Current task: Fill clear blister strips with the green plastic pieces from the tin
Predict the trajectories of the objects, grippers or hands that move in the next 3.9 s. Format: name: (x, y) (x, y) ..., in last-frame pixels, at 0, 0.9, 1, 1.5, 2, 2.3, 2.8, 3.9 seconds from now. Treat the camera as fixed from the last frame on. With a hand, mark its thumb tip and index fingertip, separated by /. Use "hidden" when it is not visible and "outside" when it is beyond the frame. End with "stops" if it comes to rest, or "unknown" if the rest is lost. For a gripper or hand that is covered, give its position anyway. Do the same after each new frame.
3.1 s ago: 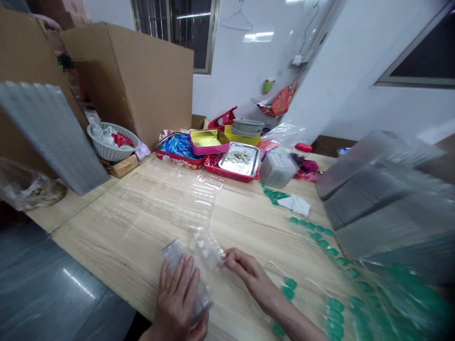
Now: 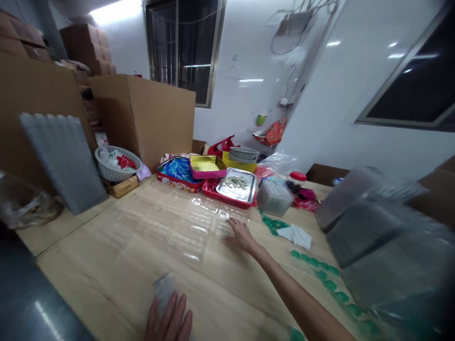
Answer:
clear blister strip: hidden (182, 315) (187, 309) (210, 297) (232, 262) (225, 262) stops
clear blister strip: hidden hidden hidden hidden hidden hidden (182, 326) (148, 256)
stack of clear blister strips: (169, 305) (177, 319) (177, 321) (181, 323) (181, 319) (184, 323) (179, 328) (99, 320)
left hand: (188, 325)/(193, 311) outside/(193, 309) outside/(194, 310) outside/(198, 322) (191, 338)/(198, 319) outside/(200, 318) outside/(196, 319) (120, 333)/(120, 299)
right hand: (227, 240)/(223, 226) (197, 324)/(207, 331) (204, 314)/(213, 323) (232, 304)/(237, 309) (249, 260)/(250, 257) (236, 291)/(228, 263) outside (156, 256)/(157, 253)

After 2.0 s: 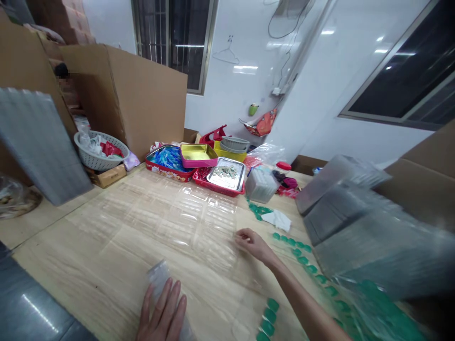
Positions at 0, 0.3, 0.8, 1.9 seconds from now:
clear blister strip: hidden hidden (169, 307) (136, 245)
stack of clear blister strips: (169, 301) (172, 305) (167, 309) (84, 310)
left hand: (178, 317)/(186, 299) (188, 329)/(187, 299) (186, 336)/(184, 300) (107, 320)/(107, 288)
right hand: (235, 244)/(236, 242) (222, 272)/(215, 248) (187, 334)/(187, 333) (144, 245)/(146, 242)

